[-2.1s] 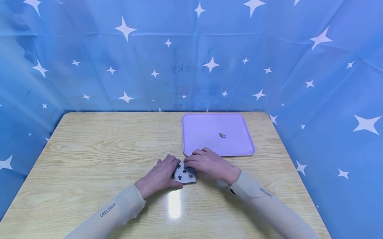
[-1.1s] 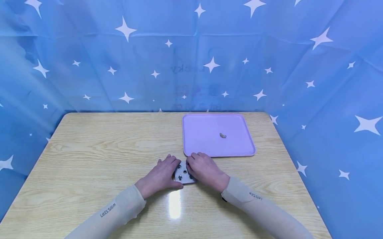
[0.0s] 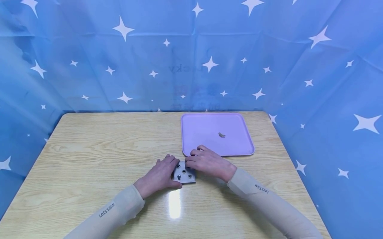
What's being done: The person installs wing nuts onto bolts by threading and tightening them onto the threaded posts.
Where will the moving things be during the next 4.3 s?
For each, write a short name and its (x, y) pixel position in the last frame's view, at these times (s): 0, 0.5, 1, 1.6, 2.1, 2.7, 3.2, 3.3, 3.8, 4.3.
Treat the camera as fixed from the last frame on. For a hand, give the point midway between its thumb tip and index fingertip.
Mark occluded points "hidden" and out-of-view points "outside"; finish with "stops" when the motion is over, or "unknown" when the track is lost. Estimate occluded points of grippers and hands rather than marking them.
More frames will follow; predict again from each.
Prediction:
metal wing nut: (188, 166) (189, 164) (189, 165) (181, 163) (177, 164) stops
left hand: (186, 174) (185, 173) (179, 173) (173, 180) (174, 171) (181, 172) stops
right hand: (194, 166) (196, 164) (201, 177) (199, 171) (198, 169) (195, 172) (194, 170) (195, 170) (219, 143) (227, 133)

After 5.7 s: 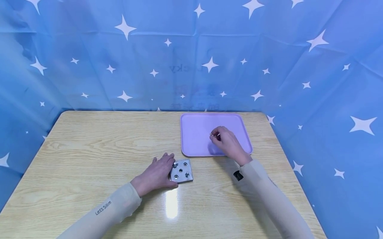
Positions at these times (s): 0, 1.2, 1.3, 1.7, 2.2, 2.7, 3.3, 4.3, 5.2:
metal wing nut: (215, 136) (187, 173) stops
right hand: (216, 136) (191, 175) (191, 175) (190, 176) (190, 175) (192, 175) stops

